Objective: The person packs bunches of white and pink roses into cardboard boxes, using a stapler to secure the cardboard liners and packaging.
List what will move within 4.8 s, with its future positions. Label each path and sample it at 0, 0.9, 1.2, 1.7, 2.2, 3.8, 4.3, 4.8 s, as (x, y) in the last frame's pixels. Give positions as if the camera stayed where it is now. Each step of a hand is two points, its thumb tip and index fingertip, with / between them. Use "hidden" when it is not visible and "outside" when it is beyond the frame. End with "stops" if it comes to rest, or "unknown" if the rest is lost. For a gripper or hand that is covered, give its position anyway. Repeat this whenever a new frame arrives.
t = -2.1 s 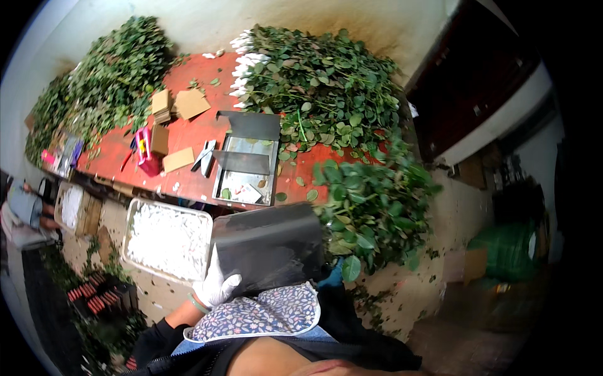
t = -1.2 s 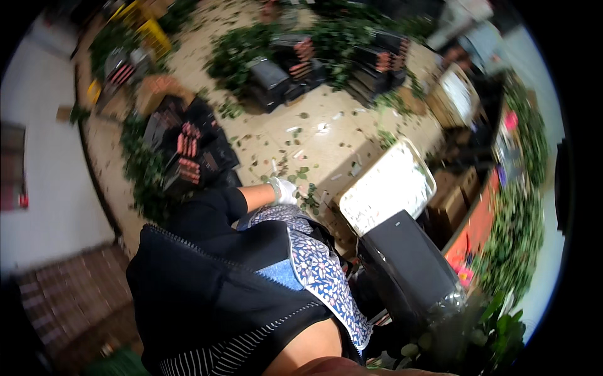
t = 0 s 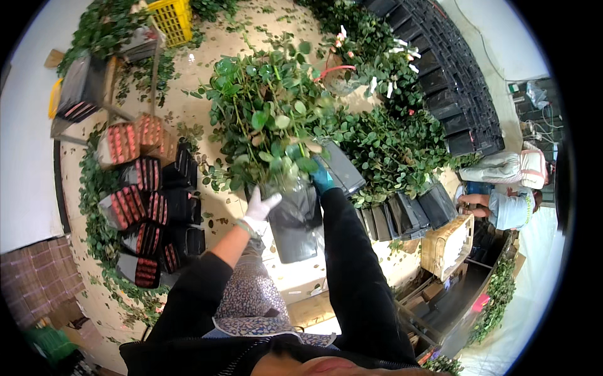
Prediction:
left hand: (279, 196)/(265, 183) (258, 244)/(251, 239) (330, 266)/(331, 257) (308, 339)/(305, 335) (305, 352)/(304, 344) (285, 357)/(285, 350) outside outside
right hand: (311, 157)/(309, 152) (269, 356)/(265, 357) (230, 349)/(222, 346) (247, 365)/(245, 363) outside outside outside outside

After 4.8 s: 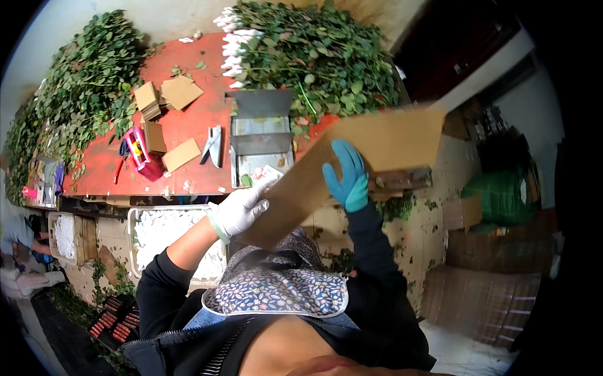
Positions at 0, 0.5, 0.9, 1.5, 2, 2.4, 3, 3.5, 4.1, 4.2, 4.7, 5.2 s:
large corrugated cardboard sheet: (330, 160) (274, 132) (267, 130) (267, 147) (266, 155) (280, 158) (276, 156) (270, 161) (268, 166) (269, 164) (274, 157) (276, 149)
small cardboard rectangle: (181, 154) (181, 154) (181, 154) (186, 154) (232, 113) (256, 137) (255, 140) (251, 143) (251, 147) (251, 146) (251, 144) (255, 139)
left hand: (266, 206)/(274, 173) (231, 134)/(236, 137) (251, 141)/(259, 150) (183, 162)/(179, 147) (223, 122)/(225, 121) (254, 144)/(255, 144) (253, 154)/(247, 157) (250, 155)/(242, 157) (251, 157)/(241, 156) (252, 157)/(241, 158) (240, 152)/(244, 145) (247, 147)/(249, 142)
right hand: (327, 166)/(336, 145) (268, 140)/(259, 134) (274, 143)/(264, 131) (271, 151)/(260, 134) (270, 153)/(260, 135) (280, 162)/(277, 149) (269, 150)/(269, 143) (265, 155)/(255, 137) (268, 159)/(259, 144) (270, 159)/(259, 142) (274, 92)/(270, 96) (285, 63)/(283, 60)

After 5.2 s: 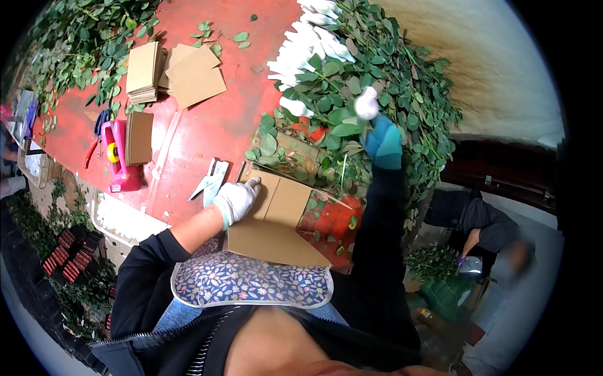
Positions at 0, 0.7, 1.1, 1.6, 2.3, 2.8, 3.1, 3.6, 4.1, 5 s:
bunch of roses with white net sleeves: (375, 122) (396, 131) (389, 48) (429, 62) (372, 38) (391, 54) (428, 68) (467, 72) (352, 50) (421, 91)
right hand: (351, 125)/(351, 119) (391, 137)/(402, 121) (391, 52)/(394, 34) (433, 75)/(438, 68) (370, 35)/(372, 24) (391, 58)/(396, 40) (434, 72)/(442, 56) (468, 77)/(473, 57) (361, 53)/(357, 42) (426, 96)/(433, 88)

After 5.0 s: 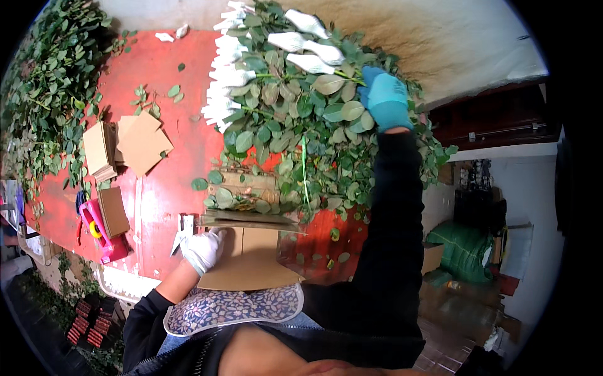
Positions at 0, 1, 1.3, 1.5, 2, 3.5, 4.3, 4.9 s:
small cardboard rectangle: (233, 243) (222, 235) stops
bunch of roses with white net sleeves: (353, 83) (323, 73) (317, 113) (324, 146) (350, 90) (339, 251) (289, 238) (283, 238)
single rose with white net sleeve: hidden (251, 90) (257, 128) (263, 159) (262, 165) (254, 150) stops
left hand: (221, 240)/(220, 234) (239, 94)/(238, 79) (242, 138)/(249, 128) (244, 169)/(249, 161) (251, 181)/(255, 164) (164, 230)/(172, 225) (219, 250)/(227, 242) (221, 253)/(225, 245)
right hand: (360, 85)/(364, 74) (336, 77)/(334, 69) (331, 114)/(328, 107) (337, 146)/(333, 138) (365, 83)/(362, 72) (359, 268)/(366, 260) (299, 241)/(304, 233) (294, 242)/(299, 232)

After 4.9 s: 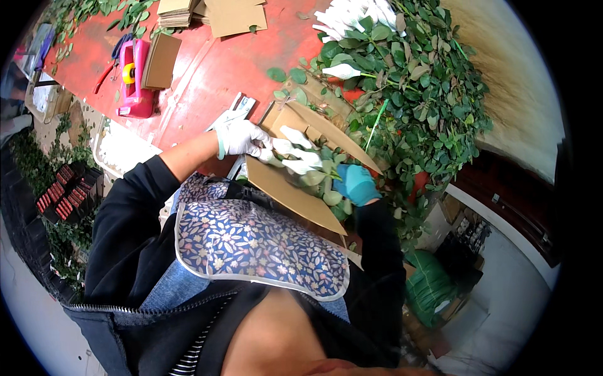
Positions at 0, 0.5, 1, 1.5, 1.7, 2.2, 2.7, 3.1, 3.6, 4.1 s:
bunch of roses with white net sleeves: (330, 171) (332, 172) (379, 215) (387, 218) (370, 197) (353, 184) (314, 168) (329, 175) (308, 160) (320, 163)
left hand: (260, 156)/(268, 149) (261, 155)/(271, 151) (267, 159)/(274, 158) (265, 155)/(270, 153) (263, 154)/(274, 153) (263, 153)/(272, 149) (270, 145)/(287, 137) (270, 144)/(290, 135) (267, 143)/(284, 140) (275, 144)/(291, 142)
right hand: (334, 181)/(342, 174) (337, 180)/(343, 173) (383, 226)/(388, 220) (394, 225)/(398, 211) (374, 208)/(376, 195) (360, 195)/(366, 187) (321, 177)/(325, 172) (346, 182)/(347, 155) (314, 157)/(312, 141) (328, 172)/(328, 151)

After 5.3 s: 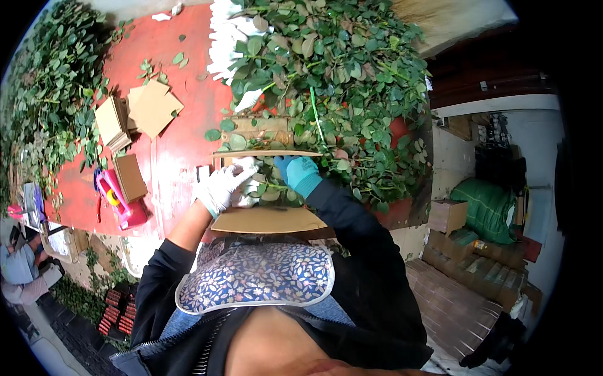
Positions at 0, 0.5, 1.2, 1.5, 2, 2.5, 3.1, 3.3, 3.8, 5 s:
green plastic strap: (317, 115) (317, 115) (424, 170) hidden hidden hidden hidden hidden hidden hidden
white foam net bud sleeve: hidden hidden hidden hidden (253, 159) (261, 168) (211, 182) (236, 200) (215, 208) (220, 224)
left hand: (239, 190)/(255, 166) (243, 189)/(255, 164) (242, 186)/(256, 164) (239, 186)/(255, 164) (242, 194)/(251, 169) (247, 187)/(247, 168) (203, 174)/(204, 171) (236, 173)/(238, 166) (217, 179)/(217, 176) (231, 193)/(230, 192)
right hand: (283, 166)/(279, 155) (333, 84)/(330, 77) (426, 257)/(429, 253) (376, 296)/(376, 294) (295, 182)/(284, 170) (278, 170)/(281, 165) (286, 169)/(282, 164) (288, 170)/(282, 160) (277, 182)/(275, 171) (280, 188)/(273, 183)

